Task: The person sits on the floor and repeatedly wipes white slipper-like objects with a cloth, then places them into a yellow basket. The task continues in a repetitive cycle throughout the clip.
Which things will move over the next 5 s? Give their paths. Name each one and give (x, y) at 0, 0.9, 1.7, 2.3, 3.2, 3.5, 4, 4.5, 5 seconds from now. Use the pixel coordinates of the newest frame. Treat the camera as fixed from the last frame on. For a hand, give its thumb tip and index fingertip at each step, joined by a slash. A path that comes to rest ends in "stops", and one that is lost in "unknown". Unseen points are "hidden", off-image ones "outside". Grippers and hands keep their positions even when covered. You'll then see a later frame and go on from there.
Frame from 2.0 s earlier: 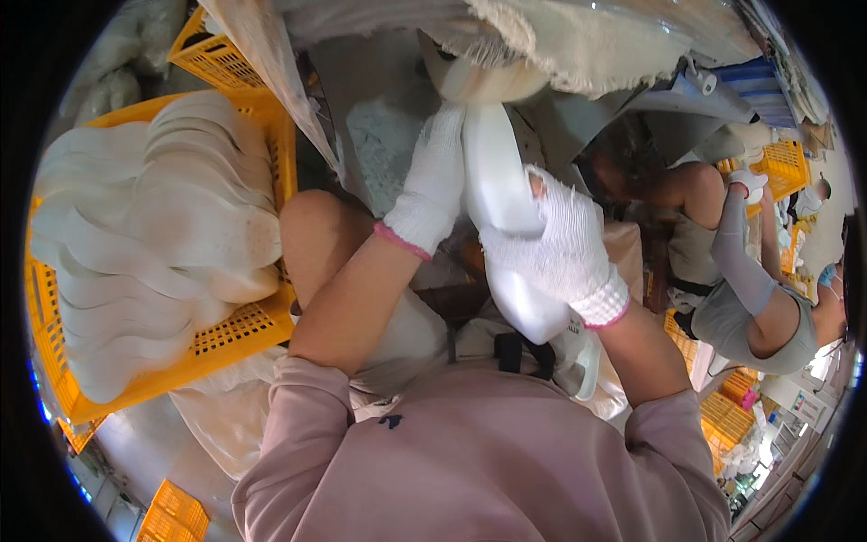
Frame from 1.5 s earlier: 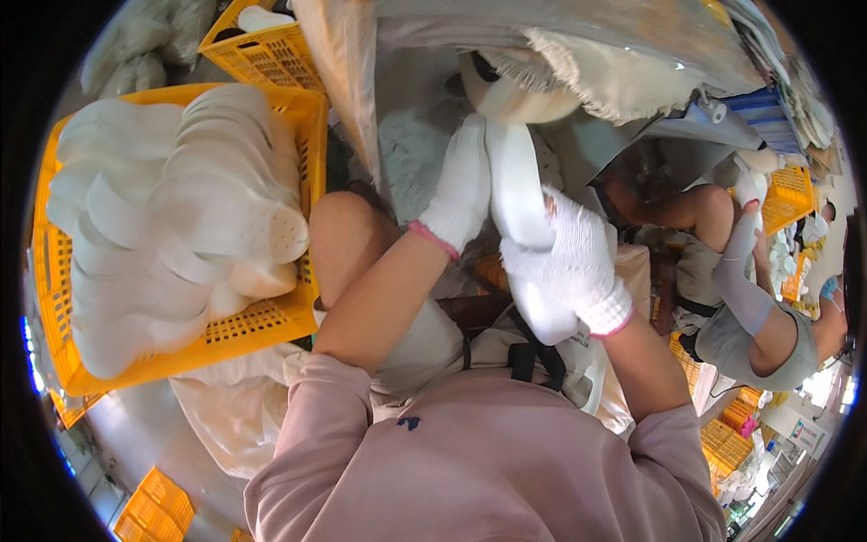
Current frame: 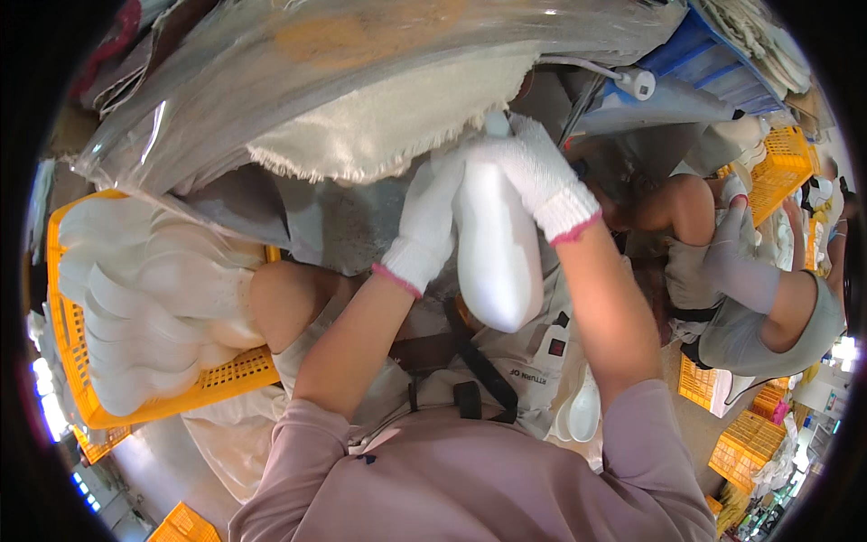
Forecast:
white foam shoe sole: (496, 224) (489, 222) (493, 230) (478, 224) (461, 222) hidden hidden hidden hidden
white foam shoe sole: hidden hidden hidden hidden hidden (197, 278) (217, 321) (245, 350) (280, 381)
left hand: (448, 155)/(460, 146) (451, 159)/(450, 150) (461, 162)/(457, 158) (456, 200)/(440, 177) (388, 241)/(403, 211) (177, 257)/(164, 238) (233, 345)/(223, 331) (264, 315)/(249, 278) (180, 301)/(165, 283)
right hand: (468, 148)/(471, 138) (469, 156)/(464, 139) (480, 144)/(474, 141) (479, 216)/(481, 171) (492, 279)/(490, 247) (611, 346)/(619, 317) (389, 363)/(355, 338) (279, 384)/(275, 382) (354, 372)/(343, 364)

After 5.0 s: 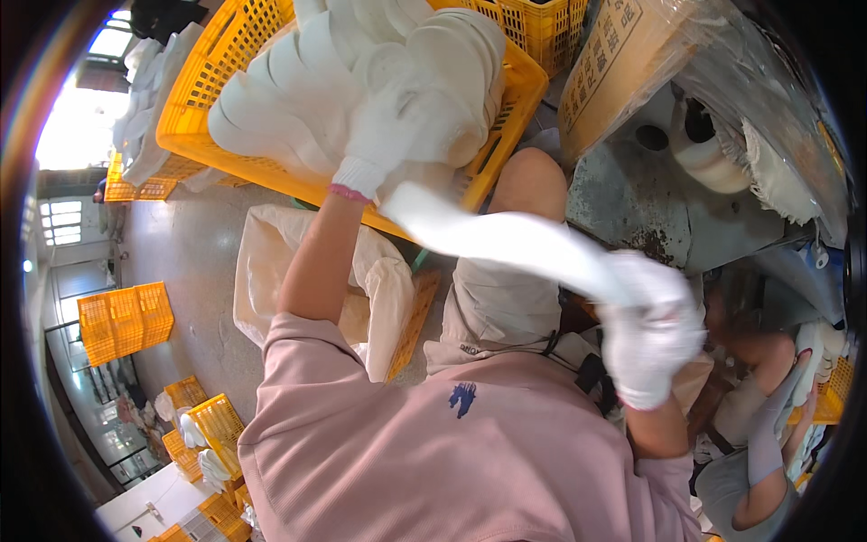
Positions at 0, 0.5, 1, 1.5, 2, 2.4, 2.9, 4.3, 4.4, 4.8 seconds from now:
white foam shoe sole: (522, 247) (686, 309) (718, 219) (684, 253) (728, 216) (664, 203) (716, 251) (661, 246) (651, 265) (669, 202)
white foam shoe sole: (427, 129) (462, 195) stops
left hand: (409, 103)/(403, 77) (684, 254)/(685, 252) (696, 182)/(694, 180) (687, 245)/(687, 225) (715, 183)/(711, 186) (640, 178)/(629, 174) (709, 209)/(710, 217) (663, 138)/(693, 177) (656, 155)/(687, 192) (668, 179)/(663, 176)
right hand: (616, 288)/(621, 276) (682, 399)/(693, 384) (736, 255)/(738, 251) (739, 212)/(738, 213) (739, 254)/(760, 253) (733, 206)/(729, 214) (703, 313)/(714, 284) (669, 207)/(662, 199) (652, 257)/(665, 243) (654, 216)/(679, 197)

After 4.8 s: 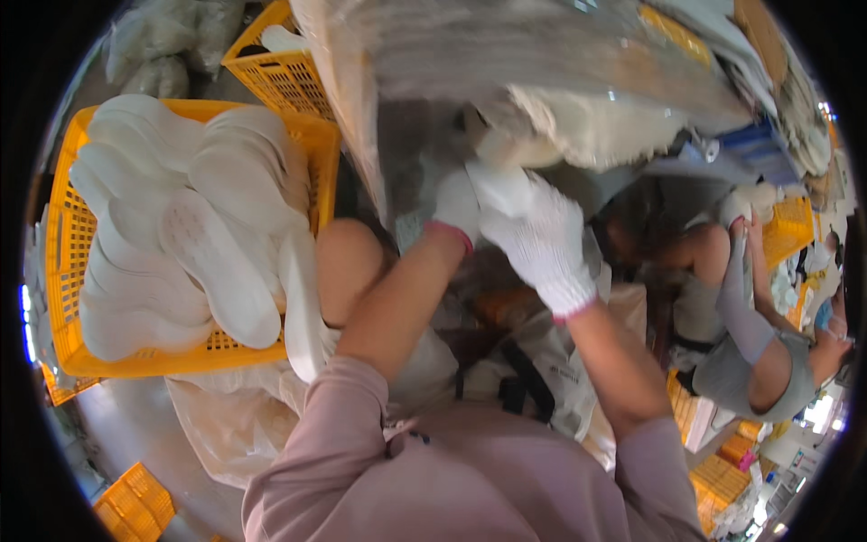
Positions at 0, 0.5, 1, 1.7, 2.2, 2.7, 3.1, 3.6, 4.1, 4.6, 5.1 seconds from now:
white foam shoe sole: (504, 192) (521, 234) (524, 274) (513, 242) (509, 233) (530, 223) (553, 293) (623, 360) hidden hidden hidden
white foam shoe sole: (221, 266) (221, 266) (221, 266) (221, 266) (221, 266) (221, 266) (221, 266) (230, 265) (248, 251) (558, 267) (516, 179)
left hand: (497, 163)/(495, 159) (465, 163)/(499, 164) (491, 160)/(511, 167) (444, 177)/(503, 180) (444, 155)/(499, 155) (521, 167)/(572, 178) (470, 194)/(520, 187) (268, 229)/(248, 219) (187, 219)/(177, 199) (508, 238)/(512, 226) (479, 179)/(453, 170)
right hand: (482, 231)/(502, 193) (480, 208)/(506, 188) (508, 249)/(516, 213) (535, 322)/(548, 276) (511, 292)/(516, 251) (520, 303)/(522, 259) (590, 353)/(581, 330) (604, 326)/(612, 299) (582, 331)/(586, 301) (608, 336)/(597, 325) (586, 172)/(593, 177)

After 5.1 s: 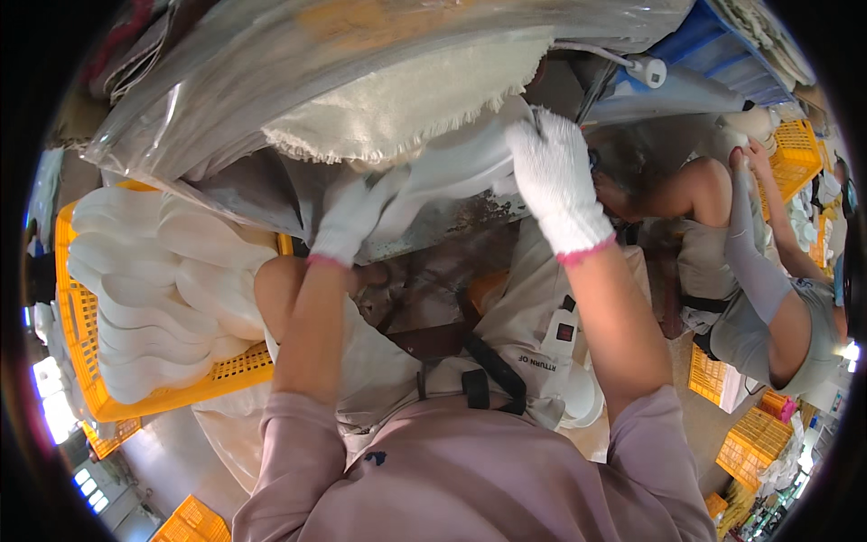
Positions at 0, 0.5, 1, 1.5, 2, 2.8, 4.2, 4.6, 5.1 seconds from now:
white foam shoe sole: (454, 163) (519, 135) (500, 200) (436, 202) (471, 254) (446, 225) (435, 187) (484, 240) hidden
white foam shoe sole: (272, 327) (272, 327) (272, 327) (272, 327) (272, 327) (272, 327) (272, 327) (272, 327) (291, 334)
left hand: (406, 175)/(388, 170) (497, 125)/(490, 124) (498, 172)/(493, 170) (399, 150)/(423, 141) (395, 141)/(435, 148) (375, 146)/(435, 133) (399, 137)/(426, 136) (391, 155)/(420, 144) (284, 302)/(276, 287)
right hand: (505, 140)/(518, 143) (532, 180)/(578, 140) (490, 171)/(506, 136) (430, 250)/(423, 217) (407, 232)/(413, 201) (414, 269)/(429, 232) (431, 255)/(412, 225) (526, 303)/(523, 274) (607, 349)/(613, 330)

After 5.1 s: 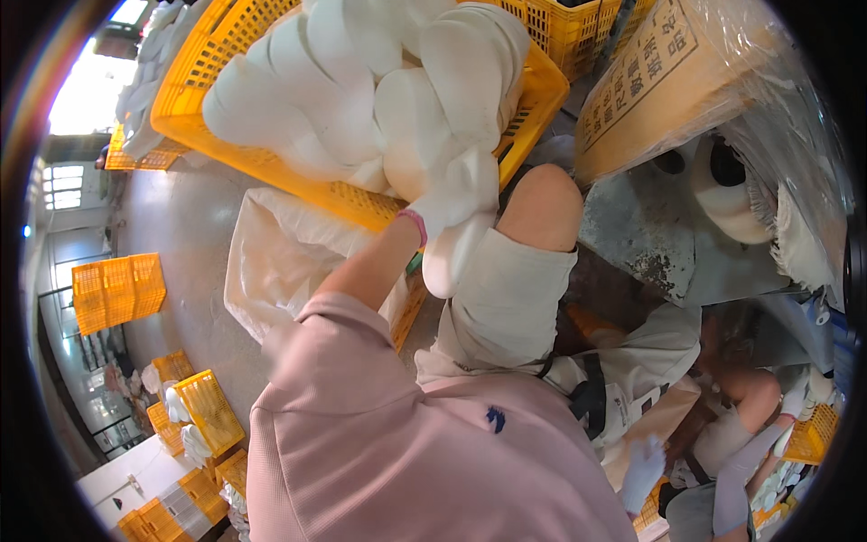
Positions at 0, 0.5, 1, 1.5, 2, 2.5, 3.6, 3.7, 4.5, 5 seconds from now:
white foam shoe sole: (458, 224) (622, 308) (749, 285) (719, 303) (730, 242) (728, 293) (684, 238) (683, 237) (664, 287) (682, 258)
left hand: (481, 195)/(474, 174) (585, 279)/(610, 242) (713, 217)/(721, 226) (719, 269)/(715, 254) (676, 193)/(661, 181) (721, 263)/(710, 258) (661, 190)/(660, 193) (661, 191)/(660, 193) (689, 169)/(708, 189) (666, 175)/(691, 193)
right hand: (641, 440)/(651, 431) (640, 380)/(641, 363) (749, 319)/(750, 308) (731, 299)/(740, 284) (756, 264)/(758, 268) (710, 314)/(739, 283) (689, 237)/(688, 243) (687, 241)/(689, 246) (663, 256)/(680, 225) (650, 293)/(676, 275)

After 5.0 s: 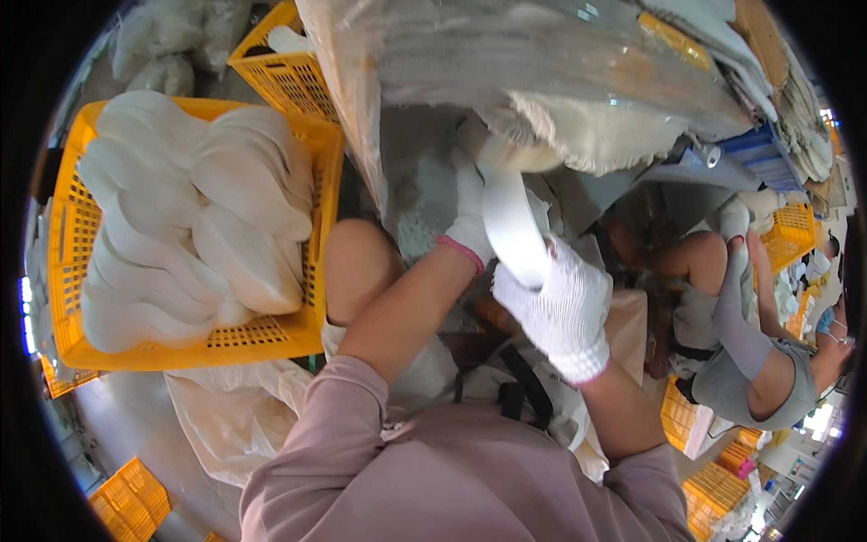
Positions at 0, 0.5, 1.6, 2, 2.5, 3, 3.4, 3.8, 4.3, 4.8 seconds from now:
white foam shoe sole: (515, 224) (504, 188) (538, 266) (532, 260) (552, 294) (635, 298) hidden hidden hidden hidden
white foam shoe sole: (251, 194) (251, 194) (251, 194) (251, 194) (251, 194) (251, 194) (276, 197) (332, 316) (599, 288) (512, 206)
left hand: (471, 150)/(507, 147) (472, 161)/(501, 162) (486, 179)/(528, 176) (488, 171)/(496, 169) (501, 183)/(535, 179) (519, 250)/(516, 236) (240, 191)/(231, 179) (424, 325)/(426, 294) (570, 222)/(577, 216) (489, 209)/(476, 189)
right hand: (503, 275)/(519, 242) (482, 208)/(500, 195) (546, 323)/(544, 288) (557, 276)/(546, 250) (570, 360)/(561, 328) (606, 386)/(612, 369) (617, 368)/(622, 353) (421, 357)/(423, 299) (620, 362)/(641, 339) (600, 166)/(582, 171)

